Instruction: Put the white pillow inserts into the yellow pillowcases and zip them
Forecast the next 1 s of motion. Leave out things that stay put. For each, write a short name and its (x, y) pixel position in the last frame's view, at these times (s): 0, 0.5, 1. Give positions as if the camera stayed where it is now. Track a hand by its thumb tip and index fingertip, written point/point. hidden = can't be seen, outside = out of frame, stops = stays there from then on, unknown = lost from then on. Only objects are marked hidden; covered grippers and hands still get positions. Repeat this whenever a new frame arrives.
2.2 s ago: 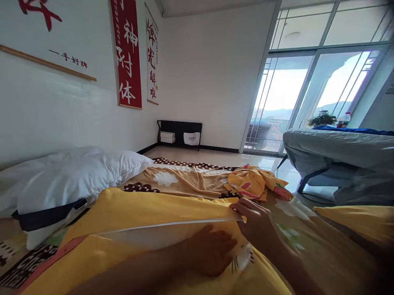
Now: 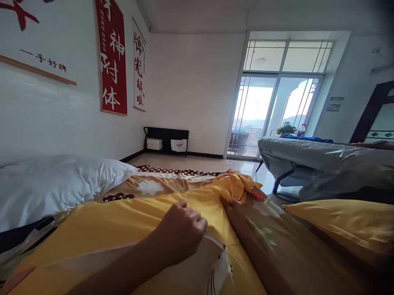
pillow in yellow zippered pillowcase: (151, 250) (140, 242) (142, 238)
left hand: (196, 231)/(195, 236) (175, 217)/(172, 221) (137, 202)/(136, 205)

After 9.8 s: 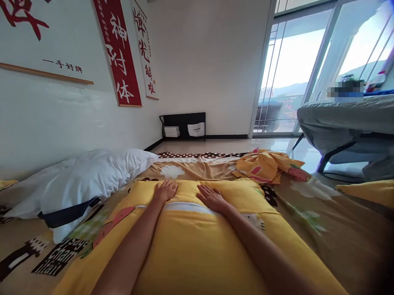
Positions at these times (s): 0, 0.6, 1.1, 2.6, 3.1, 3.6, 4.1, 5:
pillow in yellow zippered pillowcase: (191, 238) (197, 240) (190, 231) (185, 234) (184, 233) (180, 235) stops
right hand: (197, 190)/(197, 183) (241, 191)/(242, 186) (245, 189)/(241, 182) (254, 216)/(246, 216) (261, 225)/(257, 229) (263, 214)/(258, 214) (269, 225)/(267, 227) (261, 217)/(264, 223)

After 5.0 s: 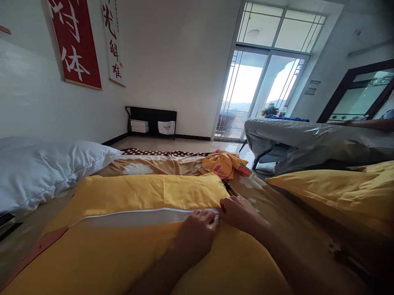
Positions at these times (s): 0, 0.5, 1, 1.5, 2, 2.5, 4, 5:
pillow in yellow zippered pillowcase: (145, 241) (144, 241) (142, 241) (145, 243) (145, 244) (145, 242) (152, 233) (149, 236)
left hand: (214, 225)/(217, 224) (216, 229)/(219, 228) (217, 228)/(221, 225) (216, 230)/(218, 225) (217, 230)/(220, 224) (219, 238)/(218, 235) (222, 216)/(220, 214) (220, 215)/(218, 213)
right hand: (223, 208)/(225, 214) (217, 206)/(215, 209) (221, 207)/(219, 208) (228, 208)/(227, 211) (232, 221)/(228, 224) (233, 224)/(228, 229) (232, 223)/(227, 228) (227, 215)/(223, 220)

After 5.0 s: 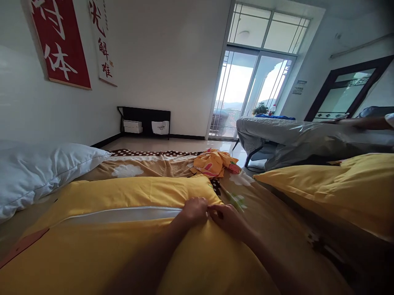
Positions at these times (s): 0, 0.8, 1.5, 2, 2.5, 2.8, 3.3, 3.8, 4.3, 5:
pillow in yellow zippered pillowcase: (134, 238) (134, 237) (135, 238) (136, 237) (139, 231) (140, 228) (143, 224) (148, 225) (149, 223) (152, 224)
right hand: (213, 213)/(209, 218) (214, 215)/(207, 212) (210, 211)/(205, 211) (213, 218)/(208, 215) (214, 219)/(207, 213) (211, 212)/(203, 207) (197, 214)/(187, 216) (192, 218)/(183, 221) (197, 213)/(188, 217) (195, 215)/(187, 218)

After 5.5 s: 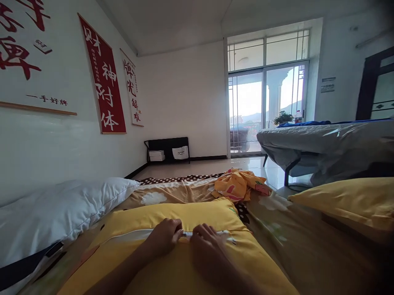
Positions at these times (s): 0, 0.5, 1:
left hand: (181, 231)/(181, 237) (177, 235)/(176, 240) (169, 234)/(168, 240)
right hand: (198, 248)/(190, 246) (181, 250)/(181, 259) (179, 247)/(180, 254)

